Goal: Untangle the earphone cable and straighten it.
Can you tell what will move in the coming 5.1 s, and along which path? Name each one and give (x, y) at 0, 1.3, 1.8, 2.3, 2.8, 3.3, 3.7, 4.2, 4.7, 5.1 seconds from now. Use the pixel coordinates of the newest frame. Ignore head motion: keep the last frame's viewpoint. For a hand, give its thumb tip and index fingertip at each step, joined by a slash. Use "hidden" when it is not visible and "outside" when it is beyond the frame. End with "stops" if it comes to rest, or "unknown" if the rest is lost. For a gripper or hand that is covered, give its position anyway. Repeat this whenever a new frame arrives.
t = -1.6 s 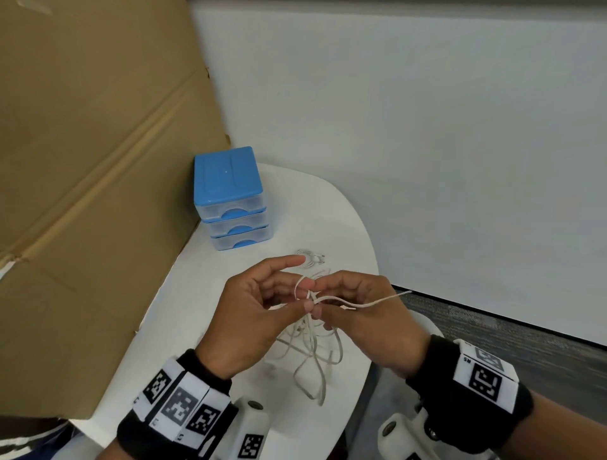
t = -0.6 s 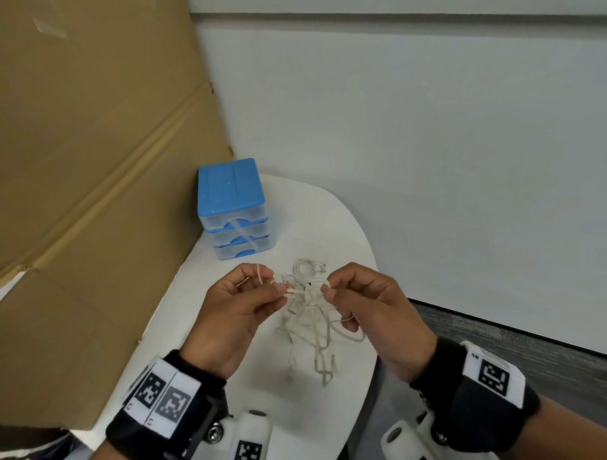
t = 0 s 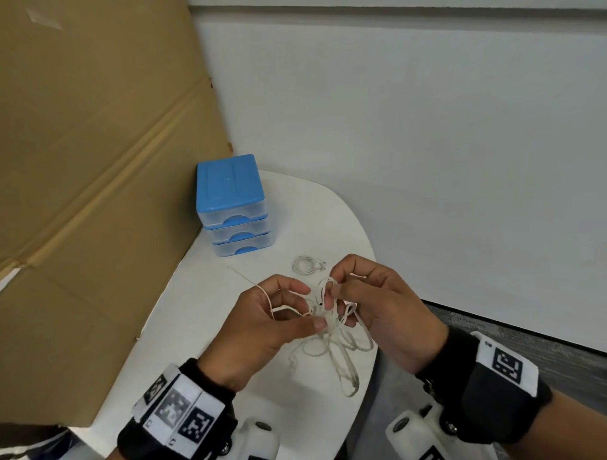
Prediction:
thin white earphones: (330, 318) (313, 304) (323, 288) (337, 305) (316, 318) (312, 314) (322, 310) (334, 276) (347, 301) (316, 318)
off-white earphones with black splitter: (337, 346) (313, 325) (302, 313) (289, 321) (300, 304) (303, 305) (309, 330) (303, 295) (299, 349) (288, 365)
left hand: (330, 326)/(311, 297) (286, 288)/(291, 275) (276, 285)/(279, 272) (265, 277)/(271, 266) (274, 271)/(285, 248) (285, 278)/(298, 252) (307, 295)/(320, 260) (289, 287)/(300, 259) (307, 306)/(312, 293) (306, 292)/(311, 295)
right hand: (333, 292)/(333, 291) (326, 286)/(338, 282) (404, 225)/(406, 237) (417, 202)/(417, 215) (329, 313)/(327, 309) (299, 324)/(309, 298) (319, 281)/(323, 301) (353, 249)/(334, 190) (362, 238)/(380, 244) (323, 283)/(330, 301)

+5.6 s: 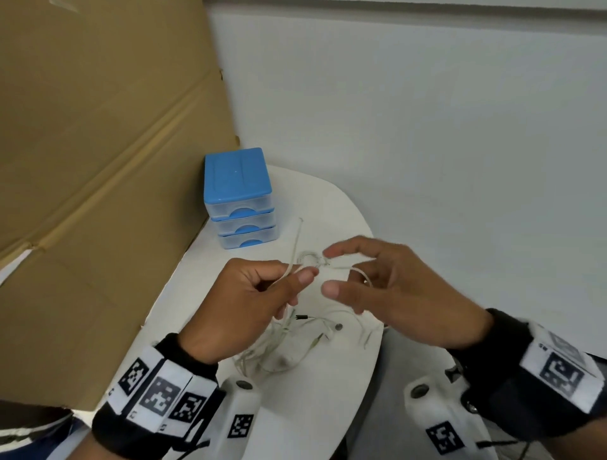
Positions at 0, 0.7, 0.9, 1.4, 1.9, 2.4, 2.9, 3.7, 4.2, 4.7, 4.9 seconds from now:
thin white earphones: (346, 304) (366, 316) (364, 322) (352, 315) (320, 329) (312, 339) (329, 337) (321, 313) (327, 328) (354, 324) (339, 337)
off-white earphones with black splitter: (280, 341) (277, 340) (289, 337) (288, 311) (283, 305) (268, 311) (271, 295) (279, 299) (276, 310) (261, 304) (269, 302)
left hand: (309, 273)/(307, 299) (266, 279)/(257, 276) (300, 312)/(279, 275) (294, 278)/(297, 281) (300, 260)/(304, 253) (291, 244)/(299, 239) (263, 214)/(267, 204) (268, 200)/(270, 193) (273, 230)/(272, 227) (221, 212)/(219, 207) (223, 222)/(221, 218)
right hand: (329, 289)/(326, 270) (368, 248)/(404, 284) (367, 288)/(409, 287) (357, 294)/(388, 302) (321, 345)/(309, 316) (306, 312)/(301, 292) (323, 303)/(333, 320) (314, 287)/(306, 296) (312, 293)/(337, 320) (353, 301)/(364, 296) (332, 301)/(341, 287)

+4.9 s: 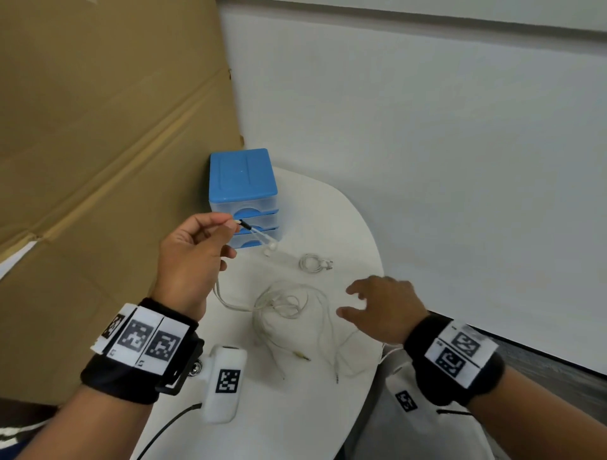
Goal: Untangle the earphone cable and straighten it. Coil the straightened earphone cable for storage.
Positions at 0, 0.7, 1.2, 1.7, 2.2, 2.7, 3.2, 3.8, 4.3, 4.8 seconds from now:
thin white earphones: (341, 341) (310, 310) (327, 306) (330, 309) (324, 323) (360, 293) (421, 162) (327, 296) (326, 297) (331, 320)
off-white earphones with black splitter: (275, 304) (269, 305) (278, 307) (284, 320) (244, 306) (254, 310) (258, 307) (247, 300) (241, 304) (241, 304)
left hand: (232, 221)/(231, 217) (232, 227)/(230, 222) (233, 242)/(232, 236) (262, 262)/(284, 271) (210, 233)/(233, 237) (270, 265)/(252, 216) (278, 254)/(288, 261) (240, 287)/(231, 284) (300, 325)/(312, 325) (312, 347)/(323, 374)
right hand: (336, 305)/(344, 291) (306, 278)/(292, 278) (304, 249)/(291, 242) (316, 252)/(295, 255) (329, 296)/(325, 295) (310, 238)/(313, 230) (448, 96)/(471, 87) (326, 339)/(310, 328) (332, 337)/(319, 324) (339, 339)/(336, 345)

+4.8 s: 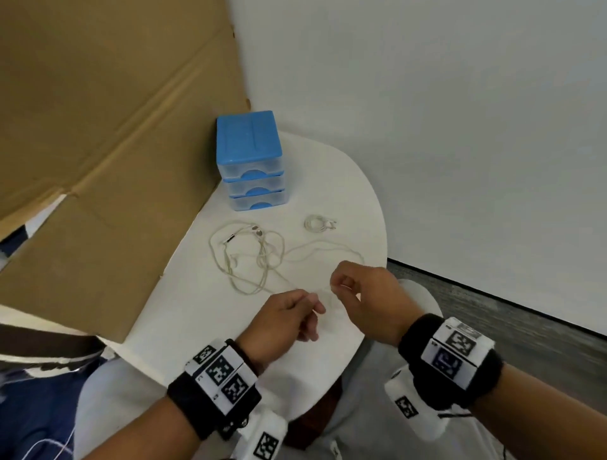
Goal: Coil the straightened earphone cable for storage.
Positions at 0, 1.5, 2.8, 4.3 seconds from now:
thin white earphones: (330, 270) (335, 298) (288, 276) (282, 261)
left hand: (312, 293)/(321, 316) (329, 300)/(348, 305) (280, 265)/(298, 260) (263, 239)/(291, 233)
right hand: (336, 287)/(334, 292) (342, 289)/(336, 304) (303, 339)/(298, 357) (298, 338)/(283, 352)

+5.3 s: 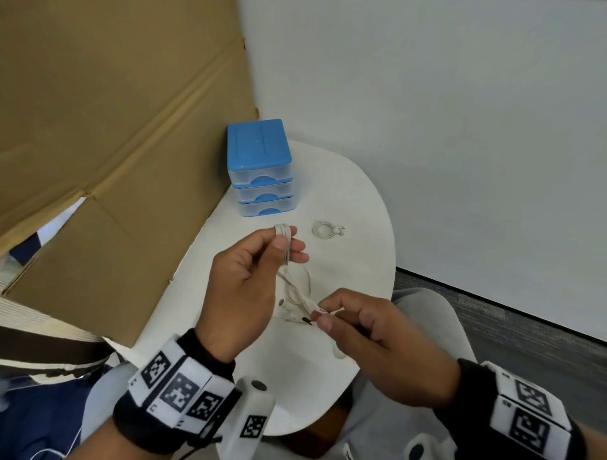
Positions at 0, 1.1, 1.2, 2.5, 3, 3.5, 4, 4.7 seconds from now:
thin white earphones: (285, 251) (286, 251) (291, 254) (315, 284) (315, 287) (316, 297) (307, 282) (320, 266)
left hand: (277, 236)/(298, 233) (267, 223)/(272, 263) (276, 225)/(282, 265) (334, 288)/(317, 295) (327, 289)/(313, 296) (336, 302)/(322, 306) (318, 288)/(304, 300) (297, 278)/(282, 292)
right hand: (320, 316)/(315, 329) (341, 302)/(341, 301) (338, 304)/(339, 298) (338, 298)/(335, 304) (337, 300)/(344, 304) (334, 310)/(339, 314) (360, 280)/(368, 276) (388, 250)/(392, 265)

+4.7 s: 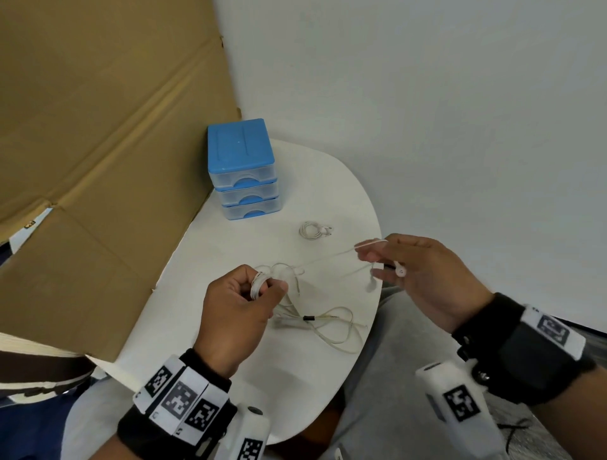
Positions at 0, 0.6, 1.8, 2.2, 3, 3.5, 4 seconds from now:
thin white earphones: (303, 270) (300, 280) (293, 269) (290, 264) (284, 265) (303, 287) (308, 305)
left hand: (281, 283)/(266, 299) (266, 274)/(250, 290) (289, 290)/(280, 302) (272, 275)/(257, 288) (254, 264)/(238, 276) (305, 297)/(289, 311) (321, 309)/(305, 318)
right hand: (372, 251)/(376, 267) (374, 272)/(367, 277) (380, 256)/(364, 276) (371, 283)/(336, 263) (367, 281)/(348, 274) (354, 292)/(354, 290) (334, 319)/(319, 290)

